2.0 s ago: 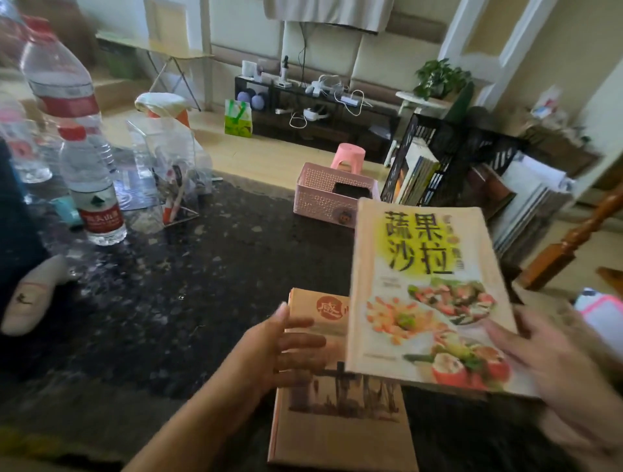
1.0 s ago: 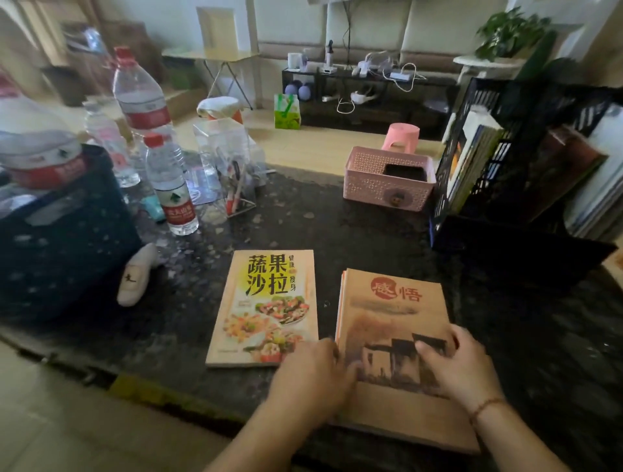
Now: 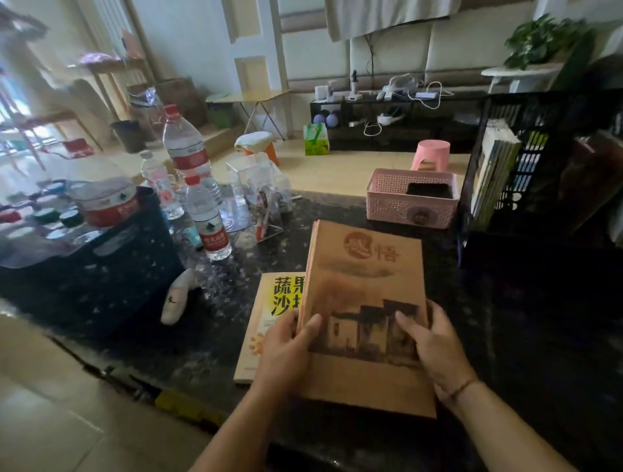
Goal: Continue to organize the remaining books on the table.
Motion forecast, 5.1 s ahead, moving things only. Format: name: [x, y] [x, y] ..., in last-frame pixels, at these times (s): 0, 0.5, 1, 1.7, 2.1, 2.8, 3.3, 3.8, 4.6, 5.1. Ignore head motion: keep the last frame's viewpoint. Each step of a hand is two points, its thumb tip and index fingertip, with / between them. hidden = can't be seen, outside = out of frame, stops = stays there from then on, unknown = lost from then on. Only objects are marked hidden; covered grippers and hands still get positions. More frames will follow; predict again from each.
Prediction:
yellow salad cookbook: [270, 321] [286, 324] [298, 325] [288, 327] [299, 325] [408, 303] [445, 364] [433, 362] [448, 334] hidden
stack of books with tan cover: [366, 316] [291, 316] [433, 359] [433, 359] [442, 363] [435, 428] [368, 343] [368, 347] [394, 307] hidden
left hand: [319, 315]/[320, 324] [261, 315]/[250, 339] [293, 336]/[248, 325] [409, 364]/[386, 352] [295, 321]/[251, 301] [378, 328]/[362, 304] [416, 440]/[367, 355] [411, 418]/[359, 354] [442, 359]/[415, 339] unknown
right hand: [391, 312]/[402, 299] [323, 307]/[323, 303] [467, 357]/[464, 346] [466, 362]/[473, 359] [472, 357]/[484, 343] [441, 297]/[432, 296] [466, 349]/[477, 339] [452, 349]/[478, 336] [473, 352]/[476, 344] unknown

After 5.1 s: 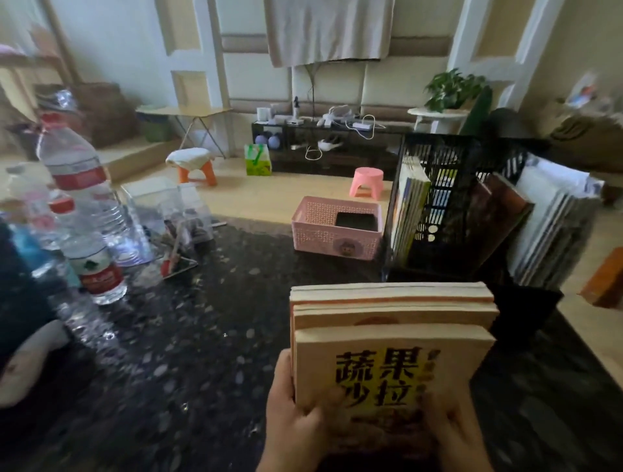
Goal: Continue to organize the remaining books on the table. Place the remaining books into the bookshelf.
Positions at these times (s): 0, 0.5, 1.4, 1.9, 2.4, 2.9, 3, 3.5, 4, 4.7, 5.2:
yellow salad cookbook: hidden hidden [396, 350] [527, 251] outside [551, 114] [540, 120] [518, 124] [508, 116] [479, 142] [474, 177]
stack of books with tan cover: hidden hidden [409, 301] [496, 218] [614, 105] [500, 116] [492, 120] [473, 128] [467, 117] [457, 133] [452, 172]

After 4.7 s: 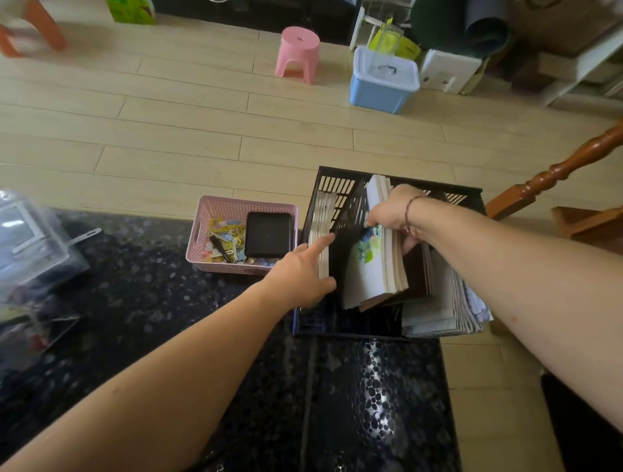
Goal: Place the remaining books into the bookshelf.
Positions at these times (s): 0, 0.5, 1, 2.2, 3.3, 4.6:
yellow salad cookbook: [398, 248] [387, 272] [387, 250] [359, 246] [362, 247] [365, 250]
stack of books with tan cover: [373, 251] [363, 273] [364, 253] [351, 242] [356, 245] [359, 248]
thin books with maroon cover: [417, 275] [417, 275] [417, 275] [417, 275] [417, 275] [384, 269]
left hand: [334, 276]/[333, 229] [331, 275]/[331, 228] [335, 278]/[334, 230] [346, 296]/[338, 246] [343, 282]/[340, 258] [329, 293]/[323, 265]
right hand: [368, 224]/[383, 214] [367, 250]/[376, 251] [370, 222]/[379, 225] [326, 298]/[346, 272] [332, 290]/[368, 256] [362, 296]/[376, 279]

